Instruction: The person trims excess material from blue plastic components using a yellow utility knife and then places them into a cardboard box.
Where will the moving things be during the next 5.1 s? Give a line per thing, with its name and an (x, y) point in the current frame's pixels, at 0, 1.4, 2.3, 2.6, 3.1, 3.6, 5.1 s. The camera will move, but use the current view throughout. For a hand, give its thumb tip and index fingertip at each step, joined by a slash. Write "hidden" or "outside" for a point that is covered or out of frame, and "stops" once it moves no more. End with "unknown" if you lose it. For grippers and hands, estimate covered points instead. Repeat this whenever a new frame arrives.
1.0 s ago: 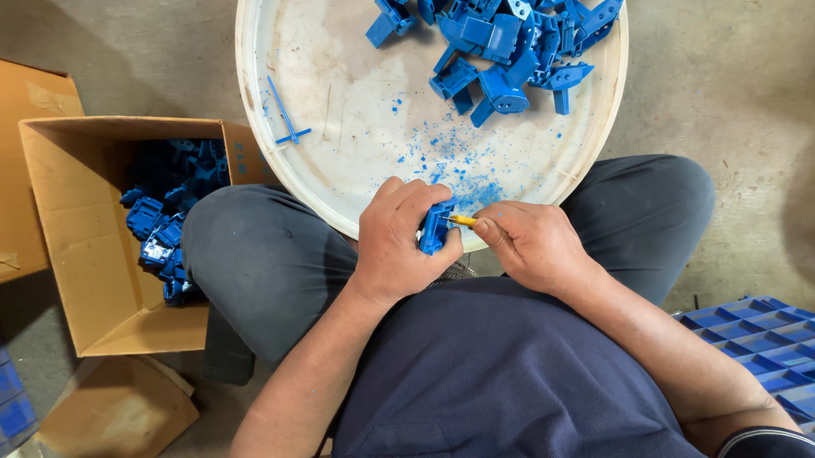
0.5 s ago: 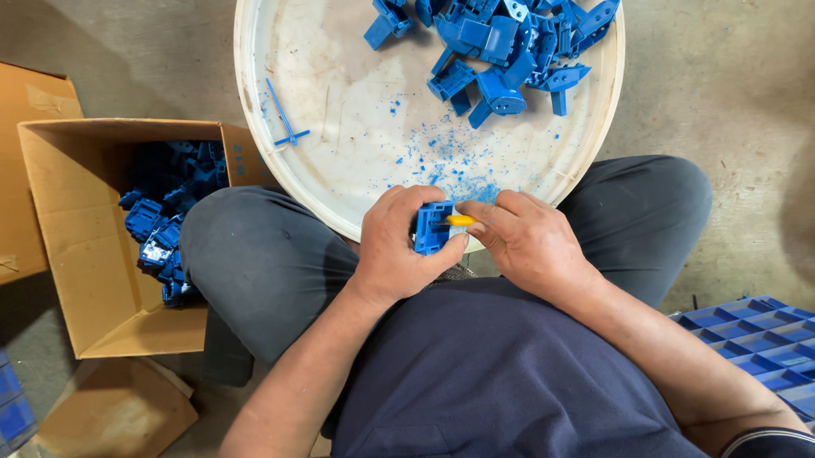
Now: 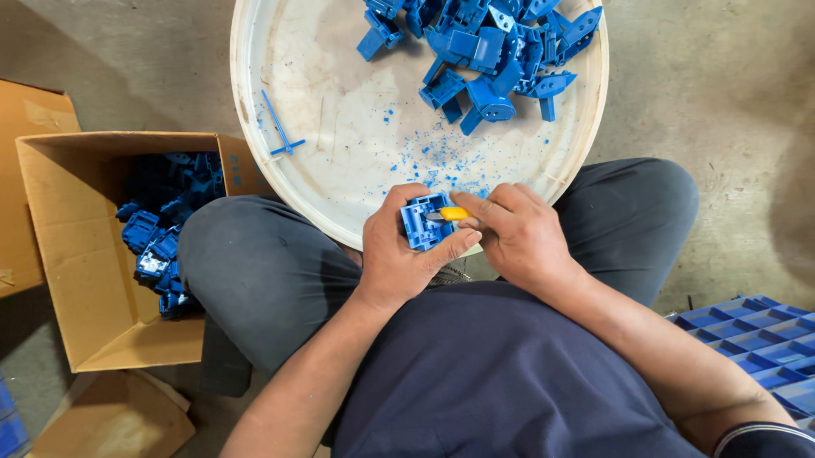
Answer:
yellow utility knife: (453, 214) (458, 214) (457, 216) (458, 212) (463, 218) (461, 218) (468, 225)
right hand: (474, 224)/(458, 198) (471, 226)/(464, 208) (473, 227)/(463, 210) (472, 222)/(465, 217) (481, 230)/(463, 208) (481, 230)/(466, 206) (477, 236)/(470, 215)

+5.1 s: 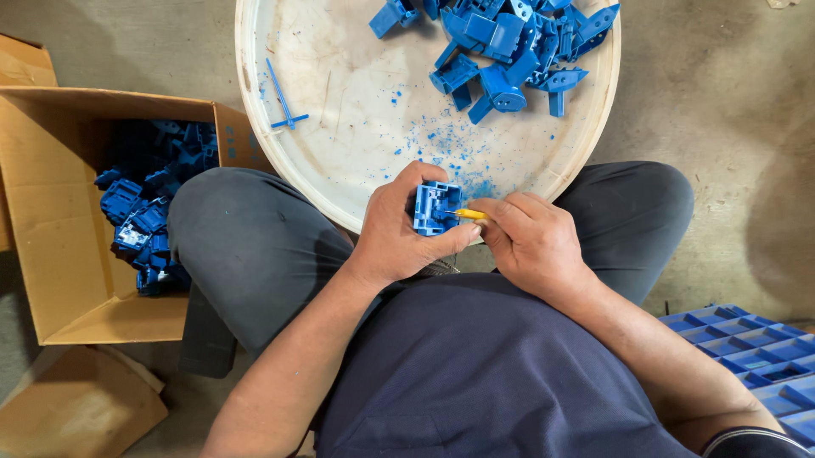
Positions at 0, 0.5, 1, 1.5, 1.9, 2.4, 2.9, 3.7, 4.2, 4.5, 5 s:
yellow utility knife: (471, 214) (465, 217) (460, 228) (468, 229) (464, 230) (460, 230) (460, 231) (462, 225) (461, 232) stops
left hand: (477, 235)/(448, 188) (470, 233)/(447, 192) (463, 246)/(455, 203) (462, 251)/(456, 207) (463, 257)/(460, 210) (466, 253)/(462, 204) (463, 254)/(458, 208) (467, 251)/(459, 203) (467, 254)/(460, 204) (465, 258)/(460, 207) (462, 261)/(459, 210)
right hand: (479, 225)/(473, 203) (474, 226)/(467, 212) (470, 235)/(463, 228) (476, 238)/(476, 213) (472, 241)/(473, 217) (469, 241)/(471, 216) (470, 240)/(469, 220) (471, 231)/(471, 229) (470, 242)/(471, 226) stops

